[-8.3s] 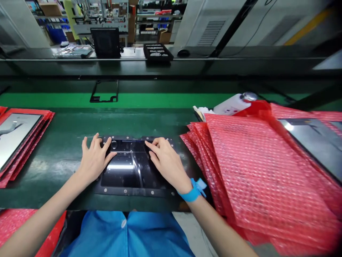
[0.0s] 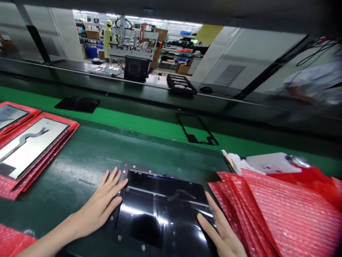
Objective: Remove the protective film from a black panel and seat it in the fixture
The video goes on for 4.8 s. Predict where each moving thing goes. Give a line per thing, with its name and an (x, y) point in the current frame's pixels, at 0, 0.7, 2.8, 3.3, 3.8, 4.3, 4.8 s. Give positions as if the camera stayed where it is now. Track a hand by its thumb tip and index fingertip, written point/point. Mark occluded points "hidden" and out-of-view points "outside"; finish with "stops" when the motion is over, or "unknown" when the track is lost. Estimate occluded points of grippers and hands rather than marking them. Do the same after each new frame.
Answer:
glossy black panel: (163, 213) (165, 216) (150, 210) (155, 214) (159, 211) (164, 212) (159, 208)
left hand: (118, 199)/(126, 180) (121, 214)/(133, 190) unknown

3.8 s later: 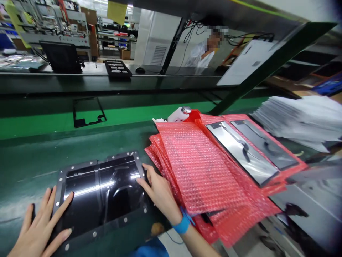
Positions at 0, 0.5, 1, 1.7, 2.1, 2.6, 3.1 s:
glossy black panel: (103, 196) (108, 194) (103, 194) (112, 193) (115, 190) (109, 194) (99, 203)
right hand: (140, 178)/(143, 166) (136, 162)/(132, 153) (135, 175)/(131, 164) (134, 192)/(143, 163) (134, 191)/(141, 163) (133, 188)/(143, 159) (131, 183)/(134, 163)

